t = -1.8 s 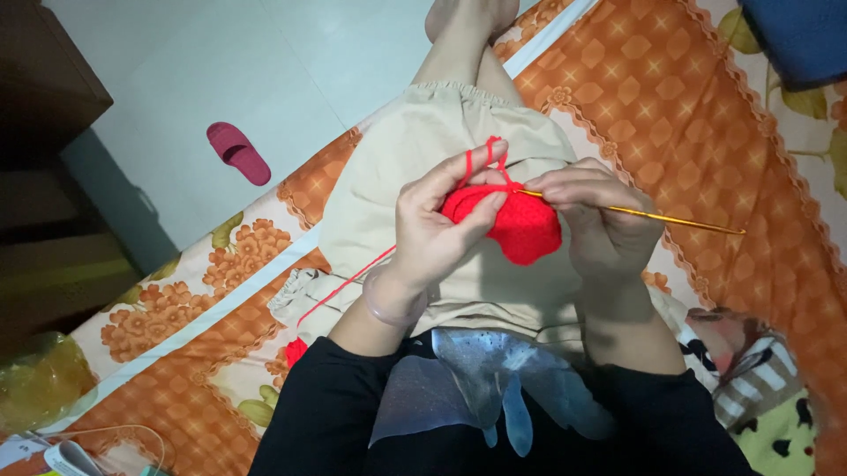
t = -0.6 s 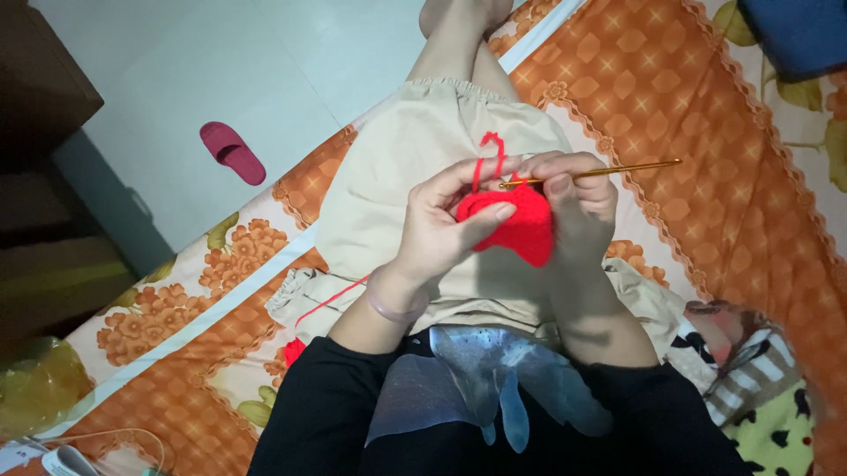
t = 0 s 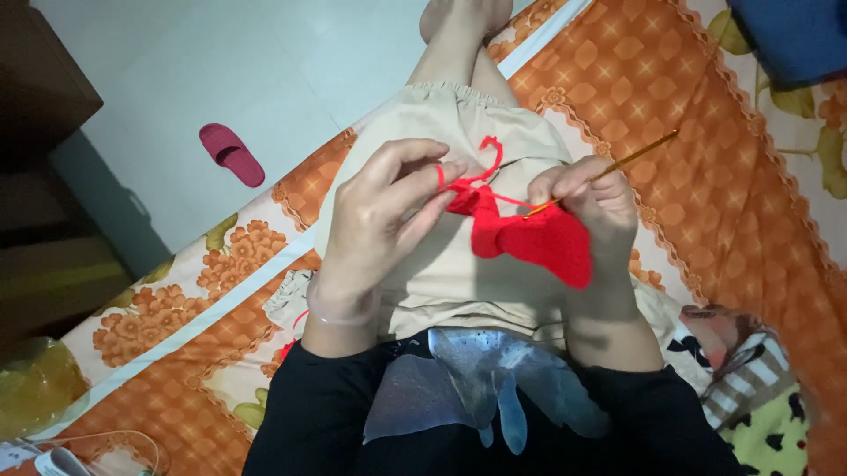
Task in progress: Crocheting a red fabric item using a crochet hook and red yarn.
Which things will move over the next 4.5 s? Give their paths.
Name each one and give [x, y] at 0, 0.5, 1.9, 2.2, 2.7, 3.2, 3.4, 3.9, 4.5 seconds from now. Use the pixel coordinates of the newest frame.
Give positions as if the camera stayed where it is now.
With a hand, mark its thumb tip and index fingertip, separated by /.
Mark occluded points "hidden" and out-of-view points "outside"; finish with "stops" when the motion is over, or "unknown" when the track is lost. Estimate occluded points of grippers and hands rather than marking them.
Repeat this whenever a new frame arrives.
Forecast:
gold crochet hook: [602, 173] [623, 185] [610, 175] [613, 173] [630, 187] [642, 203] [641, 206] [638, 185] [597, 163]
red crocheted piece: [535, 241] [542, 249] [522, 225] [522, 227] [523, 228] [518, 225] [517, 225] [523, 229] [524, 222]
left hand: [452, 190]/[457, 173] [510, 237]/[465, 130] [510, 202]/[445, 109] [509, 202]/[447, 108] [509, 201]/[447, 110] [506, 198]/[449, 119] [505, 199]/[449, 118] [509, 204]/[454, 113] [505, 197]/[437, 104]
right hand: [573, 181]/[559, 195] [585, 198]/[572, 208] [578, 182]/[556, 188] [574, 186]/[554, 191] [579, 193]/[556, 195] [572, 198]/[548, 197] [569, 199]/[547, 199] [577, 188]/[562, 194] [573, 168]/[554, 177]

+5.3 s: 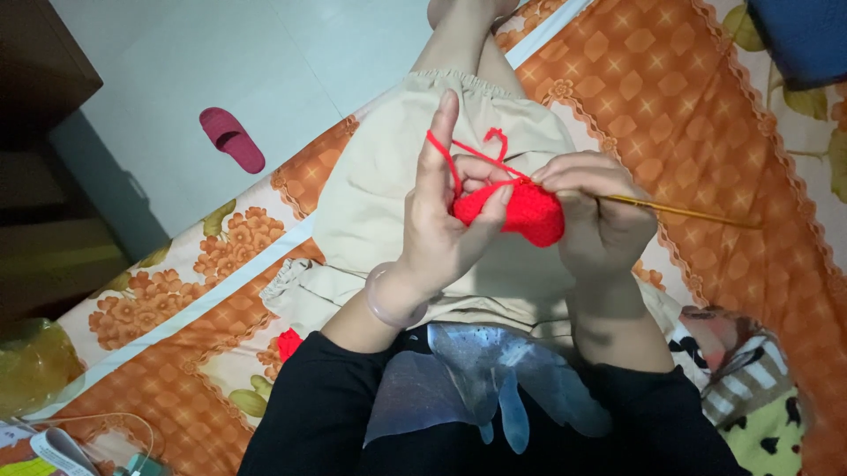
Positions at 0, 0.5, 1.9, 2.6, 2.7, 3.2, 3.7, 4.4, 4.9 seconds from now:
gold crochet hook: [644, 204] [605, 233] [571, 250] [607, 234] [607, 236] [604, 238] [596, 189] [596, 205] [579, 218]
red crocheted piece: [516, 212] [507, 211] [506, 216] [508, 218] [506, 219] [496, 213] [506, 213] [499, 209] [486, 198]
left hand: [508, 188]/[445, 105] [507, 187]/[462, 132] [503, 184]/[452, 103] [502, 187]/[464, 91] [501, 189]/[462, 89] [489, 188]/[452, 89] [517, 197]/[483, 109] [514, 194]/[466, 111] [508, 179]/[458, 107]
right hand: [572, 190]/[553, 186] [540, 192]/[523, 193] [544, 203]/[543, 194] [559, 203]/[561, 205] [559, 207]/[558, 207] [551, 207]/[546, 209] [552, 190]/[547, 177] [545, 190]/[545, 184] [530, 181]/[556, 198]

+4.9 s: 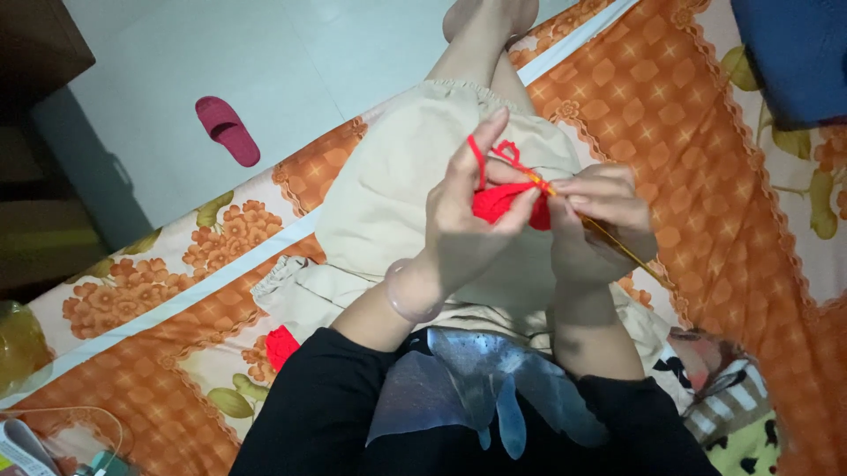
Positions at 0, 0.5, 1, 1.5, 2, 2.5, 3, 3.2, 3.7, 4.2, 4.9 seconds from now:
gold crochet hook: [602, 231] [592, 165] [610, 194] [640, 197] [616, 168] [601, 189] [628, 173] [624, 181] [633, 175] [651, 178] [604, 245]
red crocheted piece: [511, 205] [523, 174] [516, 202] [509, 215] [506, 223] [515, 203] [529, 213] [527, 215] [532, 214] [534, 214] [523, 199]
left hand: [532, 189]/[494, 115] [557, 158]/[492, 108] [538, 189]/[480, 88] [523, 197]/[495, 101] [517, 211]/[527, 122] [533, 188]/[502, 108] [523, 189]/[500, 114] [522, 190]/[500, 116] [520, 189]/[500, 119] [520, 190]/[502, 119] [527, 184]/[489, 111]
right hand: [556, 192]/[580, 210] [567, 149]/[572, 167] [562, 175]/[575, 184] [574, 190]/[590, 180] [584, 178]/[590, 173] [568, 180]/[561, 181] [593, 169]/[587, 175] [589, 179]/[580, 180] [597, 174]/[595, 175] [588, 179]/[593, 181] [545, 189]/[546, 196]

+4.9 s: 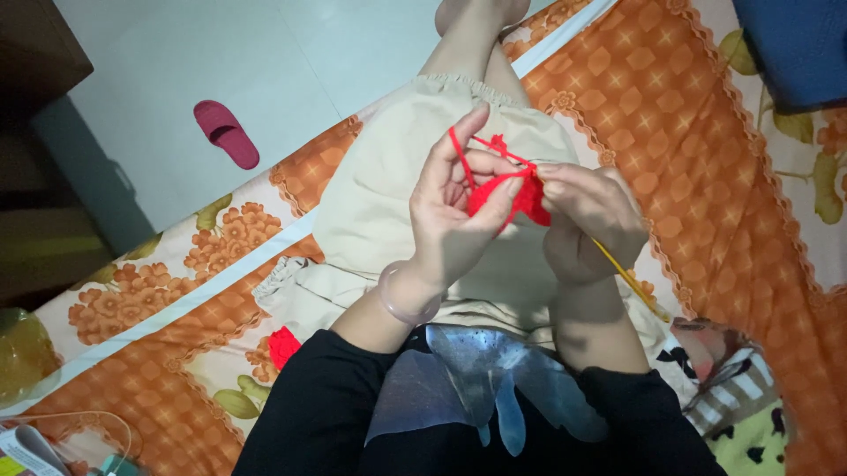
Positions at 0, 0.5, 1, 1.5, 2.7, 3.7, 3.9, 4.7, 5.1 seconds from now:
gold crochet hook: [597, 242] [596, 209] [619, 225] [603, 174] [550, 163] [618, 193] [615, 181] [598, 173] [613, 163]
red crocheted piece: [513, 197] [525, 209] [511, 208] [520, 207] [518, 180] [501, 216] [498, 218] [523, 209] [525, 211]
left hand: [517, 182]/[476, 110] [520, 179]/[494, 123] [503, 179]/[482, 115] [518, 186]/[502, 124] [521, 166]/[519, 141] [508, 201]/[512, 134] [501, 202]/[516, 146] [513, 188]/[509, 145] [508, 180]/[508, 145]
right hand: [535, 186]/[537, 193] [569, 195]/[559, 179] [569, 208]/[556, 199] [585, 170]/[565, 173] [552, 145]/[533, 136] [576, 184]/[560, 183] [583, 178]/[566, 180] [580, 165]/[563, 168] [588, 159]/[570, 167]

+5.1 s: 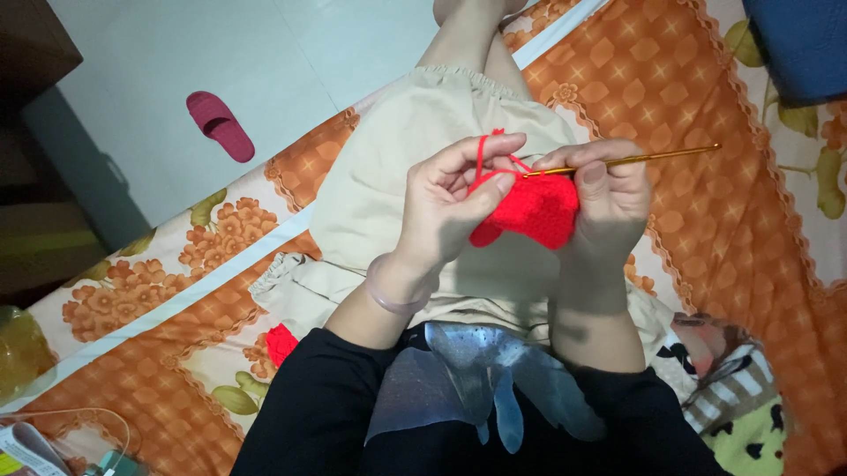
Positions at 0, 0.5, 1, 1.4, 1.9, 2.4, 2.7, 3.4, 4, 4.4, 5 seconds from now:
gold crochet hook: [621, 160] [646, 174] [613, 215] [593, 223] [628, 220] [606, 176] [596, 187] [624, 179] [620, 198] [580, 163] [628, 195]
red crocheted piece: [528, 209] [530, 212] [516, 202] [529, 203] [521, 206] [522, 204] [519, 206] [538, 212] [543, 196] [531, 190] [514, 214]
left hand: [511, 177]/[512, 140] [510, 179]/[510, 142] [517, 176]/[514, 137] [535, 186]/[515, 142] [508, 177]/[505, 142] [525, 183]/[525, 147] [531, 186]/[533, 150] [550, 208]/[536, 130] [541, 177]/[540, 151] [536, 171]/[513, 123] [522, 189]/[517, 121]
right hand: [594, 156]/[575, 164] [584, 169]/[569, 176] [528, 181]/[539, 182] [550, 190]/[545, 177] [590, 215]/[566, 199] [582, 173]/[563, 175] [552, 185]/[539, 179] [590, 176]/[573, 177] [581, 172]/[575, 160] [577, 162]/[562, 147] [594, 187]/[571, 181]

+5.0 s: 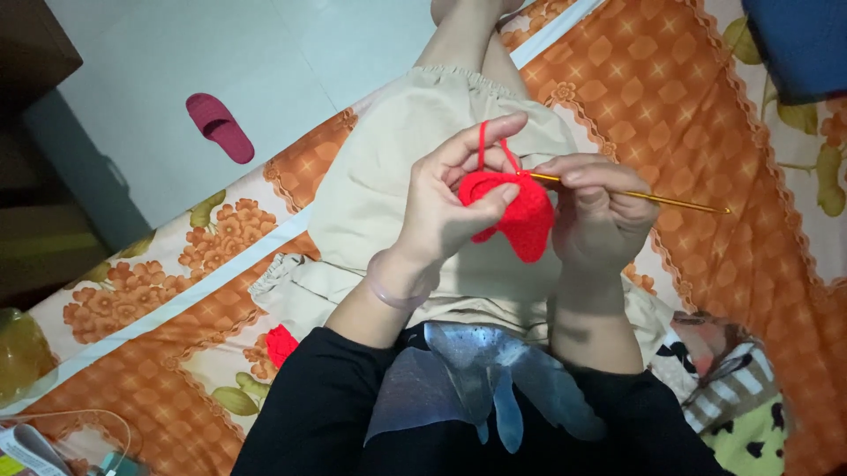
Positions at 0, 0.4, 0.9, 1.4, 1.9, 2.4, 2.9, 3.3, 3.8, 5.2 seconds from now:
gold crochet hook: [626, 193] [626, 199] [626, 240] [629, 196] [600, 187] [617, 164] [645, 173] [633, 212] [592, 227] [596, 179]
red crocheted piece: [512, 213] [499, 223] [496, 224] [494, 224] [521, 201] [531, 213] [533, 214] [522, 208] [523, 200] [525, 214]
left hand: [519, 189]/[514, 120] [508, 200]/[531, 133] [504, 207]/[526, 144] [501, 209]/[527, 158] [529, 178]/[526, 134] [519, 184]/[520, 145] [513, 183]/[516, 145] [518, 180]/[522, 142] [520, 185]/[508, 142] [526, 182]/[540, 151]
right hand: [591, 186]/[569, 180] [596, 194]/[569, 191] [577, 214]/[553, 217] [590, 196]/[568, 197] [572, 181]/[555, 178] [596, 158]/[575, 170] [597, 172]/[577, 177] [565, 183]/[541, 180] [553, 207]/[547, 180] [582, 177]/[558, 180]

